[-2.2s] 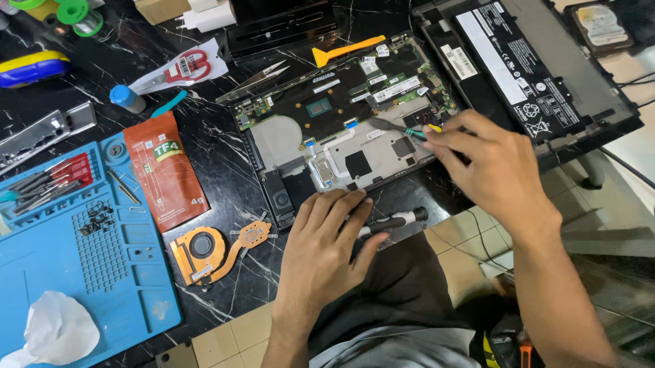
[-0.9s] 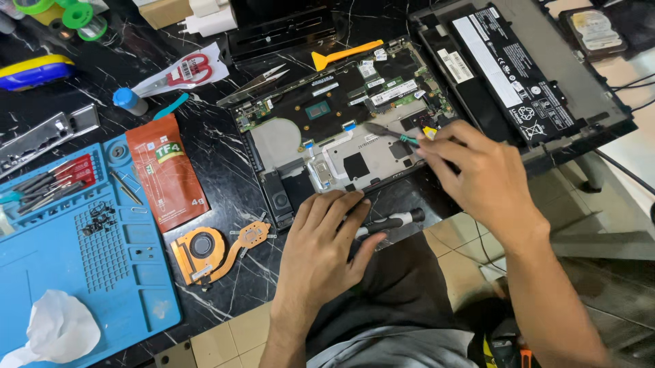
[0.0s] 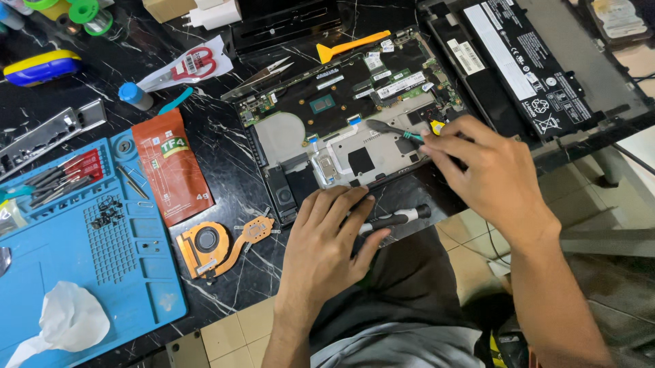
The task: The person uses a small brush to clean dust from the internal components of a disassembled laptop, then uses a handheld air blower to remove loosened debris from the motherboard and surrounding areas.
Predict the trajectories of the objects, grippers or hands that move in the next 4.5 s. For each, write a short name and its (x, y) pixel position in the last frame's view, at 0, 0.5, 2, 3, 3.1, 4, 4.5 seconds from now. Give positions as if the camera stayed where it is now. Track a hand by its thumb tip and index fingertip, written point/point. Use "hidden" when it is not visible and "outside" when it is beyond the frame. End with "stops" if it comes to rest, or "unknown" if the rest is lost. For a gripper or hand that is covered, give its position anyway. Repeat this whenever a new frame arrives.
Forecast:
small black brush with teal grip: (413, 136) (440, 125) (457, 117) (451, 125) (461, 117) (451, 124) (446, 124)
right hand: (427, 149)/(427, 143) (450, 135)/(454, 132) (469, 130)/(470, 121) (460, 137)/(464, 132) (470, 130)/(474, 123) (462, 135)/(462, 129) (454, 136)/(459, 135)

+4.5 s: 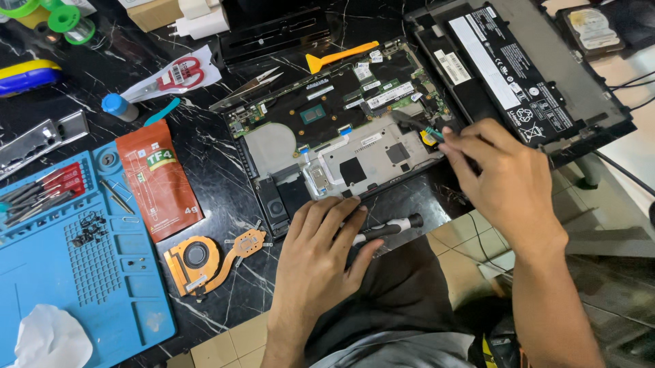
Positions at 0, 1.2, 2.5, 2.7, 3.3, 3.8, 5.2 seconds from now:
small black brush with teal grip: (435, 134) (449, 127) (447, 142) (447, 143) (449, 139) (444, 132) (444, 131)
right hand: (443, 146)/(447, 144) (457, 137)/(460, 131) (457, 151)/(459, 145) (457, 154)/(458, 149) (457, 150)/(460, 141) (454, 142)/(456, 134) (453, 143)/(455, 137)

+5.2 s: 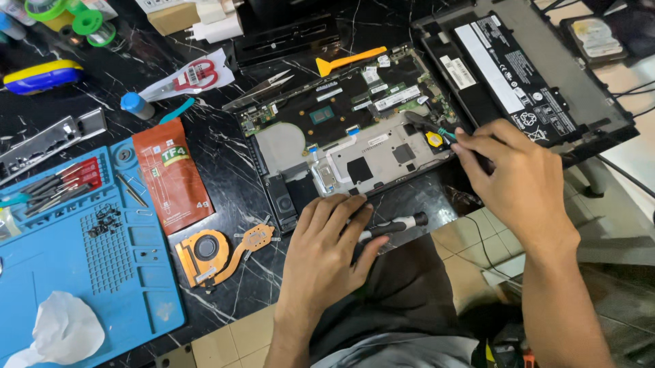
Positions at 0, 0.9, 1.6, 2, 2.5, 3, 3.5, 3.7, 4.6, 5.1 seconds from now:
small black brush with teal grip: (448, 134) (447, 135) (497, 151) (500, 146) (497, 149) (502, 157) (504, 163) (498, 153) (505, 158) (504, 160)
left hand: (389, 236)/(369, 211) (387, 236)/(368, 213) (394, 237)/(374, 206) (434, 231)/(409, 192) (428, 225)/(406, 194) (425, 228)/(404, 201) (426, 226)/(403, 199) (426, 227)/(406, 201) (428, 229)/(410, 203) (422, 220)/(412, 201)
right hand: (457, 145)/(459, 139) (455, 149)/(458, 142) (505, 165)/(508, 157) (509, 158)/(510, 153) (508, 162)/(508, 153) (509, 174)/(510, 164) (513, 179)/(516, 172) (507, 170)/(510, 166) (514, 176)/(514, 164) (514, 181)/(510, 172)

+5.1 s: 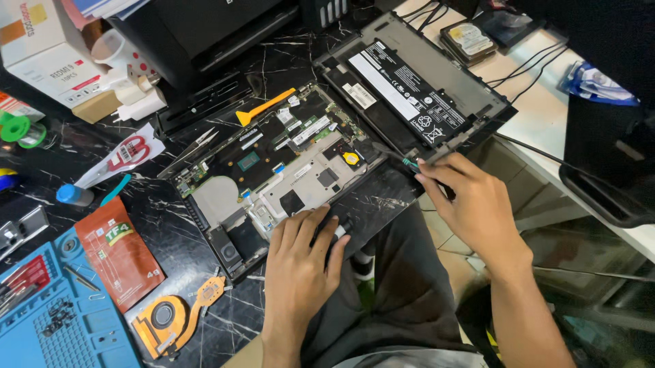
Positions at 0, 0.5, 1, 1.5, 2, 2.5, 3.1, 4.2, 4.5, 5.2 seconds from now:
small black brush with teal grip: (410, 164) (403, 151) (407, 157) (410, 164) (405, 155) (412, 172) (417, 170) (407, 133) stops
left hand: (348, 235)/(336, 221) (356, 221)/(343, 202) (365, 213)/(345, 197) (364, 216)/(345, 199) stops
right hand: (423, 179)/(420, 172) (414, 165)/(413, 157) (416, 173)/(416, 165) (423, 177)/(420, 174) (415, 166)/(413, 159) (423, 182)/(426, 183) (428, 181)/(430, 179) (414, 135)/(408, 126) (412, 134)/(408, 121) (416, 136)/(409, 127)

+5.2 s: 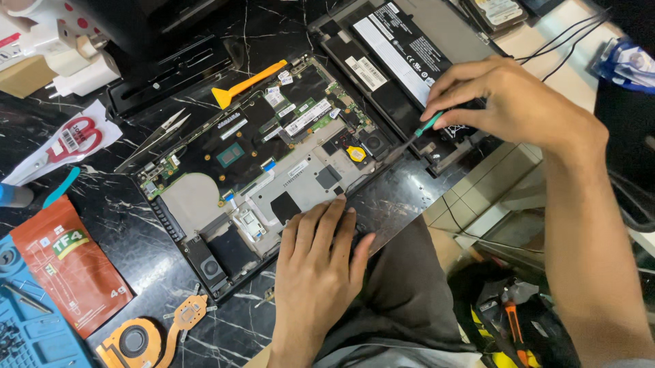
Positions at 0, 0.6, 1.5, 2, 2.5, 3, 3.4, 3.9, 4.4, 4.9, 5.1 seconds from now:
small black brush with teal grip: (424, 128) (391, 125) (391, 138) (382, 139) (383, 138) (385, 136) (389, 146) (394, 148) (382, 137) (384, 161) (393, 172)
right hand: (436, 131)/(426, 119) (404, 130)/(388, 121) (406, 144)/(391, 135) (397, 145)/(386, 134) (398, 143)/(387, 136) (399, 143)/(389, 133) (403, 156)/(390, 143) (410, 160)/(398, 147) (398, 148)/(389, 132) (397, 178)/(392, 162) (405, 192)/(404, 178)

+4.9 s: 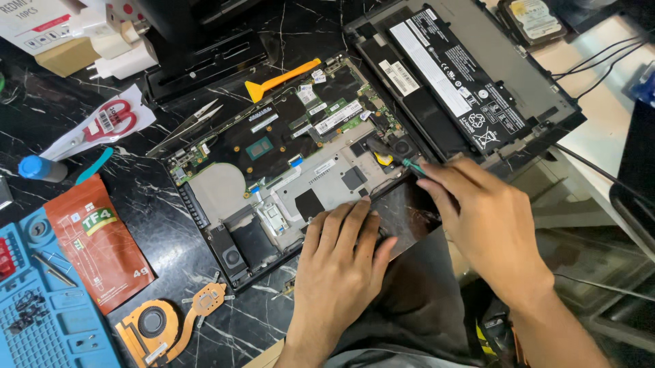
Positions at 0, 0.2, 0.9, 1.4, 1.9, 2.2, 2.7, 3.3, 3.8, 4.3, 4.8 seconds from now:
small black brush with teal grip: (412, 166) (421, 177) (421, 179) (410, 181) (407, 184) (402, 193) (405, 191) (421, 183) (422, 185) (421, 185) (430, 143)
right hand: (424, 183)/(421, 167) (432, 198)/(431, 184) (435, 201)/(432, 188) (423, 198)/(420, 189) (420, 201)/(416, 191) (417, 210)/(412, 195) (419, 207)/(415, 194) (434, 196)/(432, 188) (434, 199)/(434, 192) (436, 201)/(433, 188) (445, 155)/(442, 145)

